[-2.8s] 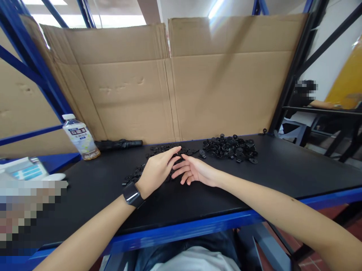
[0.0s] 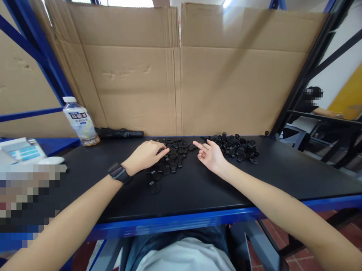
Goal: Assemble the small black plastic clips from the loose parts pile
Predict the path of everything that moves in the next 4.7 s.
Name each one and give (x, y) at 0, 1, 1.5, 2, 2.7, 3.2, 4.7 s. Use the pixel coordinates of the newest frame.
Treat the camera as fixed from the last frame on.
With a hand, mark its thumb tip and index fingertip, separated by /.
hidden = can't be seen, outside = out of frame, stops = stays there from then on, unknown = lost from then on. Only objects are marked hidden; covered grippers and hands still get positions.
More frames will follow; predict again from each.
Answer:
small black plastic clip: hidden hidden hidden (181, 152) (183, 155) (184, 158) hidden
left hand: (170, 150)/(167, 151) (173, 166)/(175, 152) (176, 157)/(178, 149) (183, 156)/(183, 160) (180, 161)/(182, 158) (178, 164)/(182, 163) (179, 163)/(184, 162)
right hand: (205, 141)/(200, 140) (195, 149)/(192, 142) (191, 148)/(188, 145) (182, 150)/(186, 149) (182, 159)/(179, 166) (182, 163)/(175, 165) (182, 159)/(179, 163)

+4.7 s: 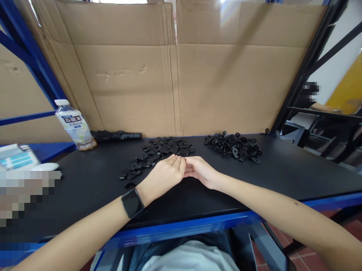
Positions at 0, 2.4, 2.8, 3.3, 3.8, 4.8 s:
small black plastic clip: hidden hidden hidden (168, 151) (180, 157) (183, 160)
left hand: (179, 165)/(185, 164) (159, 147)/(160, 146) (168, 150)/(172, 148) (168, 150)/(171, 149) (175, 161)/(183, 157) (178, 168)/(180, 167)

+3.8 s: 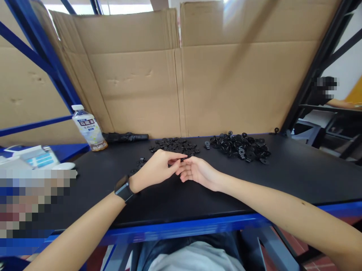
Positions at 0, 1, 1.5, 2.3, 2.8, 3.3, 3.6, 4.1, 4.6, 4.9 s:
small black plastic clip: hidden hidden hidden hidden (184, 164) (188, 155) (190, 155) (188, 160) (189, 161) (187, 165)
left hand: (180, 162)/(189, 158) (183, 168)/(185, 167) (186, 169)/(183, 171) (178, 154)/(179, 154) (185, 165)/(185, 166) (187, 156)/(186, 155) (186, 157)/(190, 155) (183, 162)/(191, 160) (183, 169)/(188, 166) (183, 164)/(186, 161)
right hand: (186, 161)/(179, 169) (186, 165)/(184, 176) (187, 165)/(186, 174) (210, 144)/(206, 144) (195, 153)/(191, 151) (188, 156)/(184, 169) (190, 161)/(186, 166) (191, 162)/(186, 169) (189, 167)/(190, 173) (188, 173)/(182, 169)

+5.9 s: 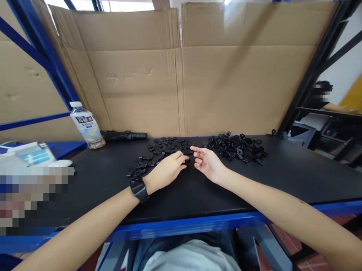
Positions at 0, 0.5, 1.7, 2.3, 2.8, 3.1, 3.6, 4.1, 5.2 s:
small black plastic clip: (187, 162) (183, 154) (188, 158) (184, 160) hidden hidden hidden hidden hidden
small black plastic clip: hidden hidden hidden hidden hidden (186, 163) (183, 151) (189, 155) (189, 157)
left hand: (186, 166)/(190, 161) (183, 155)/(185, 151) (187, 164)/(185, 163) (183, 160)/(183, 159) (183, 163)/(191, 158) (184, 167)/(189, 161) (181, 152)/(184, 149) (184, 159)/(192, 155) (186, 165)/(189, 165)
right hand: (198, 151)/(192, 148) (179, 161)/(176, 169) (187, 161)/(185, 167) (185, 165)/(181, 168) (208, 142)/(203, 143) (198, 149)/(192, 148) (186, 155)/(180, 164) (189, 159)/(180, 164) (186, 162)/(184, 167)

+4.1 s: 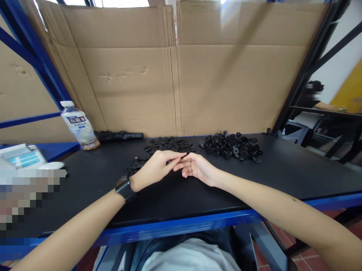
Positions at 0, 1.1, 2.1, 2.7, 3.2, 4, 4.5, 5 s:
small black plastic clip: (186, 155) (185, 157) (187, 156) (182, 154) (179, 152) hidden hidden hidden
small black plastic clip: hidden hidden hidden hidden hidden (171, 160) (175, 153) (184, 155)
left hand: (181, 159)/(188, 155) (183, 165)/(185, 164) (185, 164)/(186, 162) (183, 164)/(186, 160) (174, 152)/(180, 150) (167, 162)/(173, 158) (176, 154)/(175, 153) (180, 161)/(180, 163)
right hand: (186, 159)/(176, 164) (183, 161)/(180, 167) (186, 159)/(183, 164) (182, 156)/(177, 162) (180, 157)/(172, 167) (200, 145)/(195, 143) (179, 160)/(173, 166) (184, 159)/(178, 170)

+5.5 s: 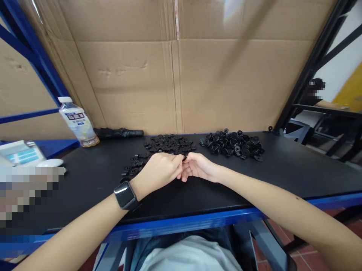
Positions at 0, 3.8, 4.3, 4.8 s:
right hand: (186, 160)/(179, 173) (184, 153)/(184, 149) (187, 151)/(184, 151) (187, 155)/(182, 156)

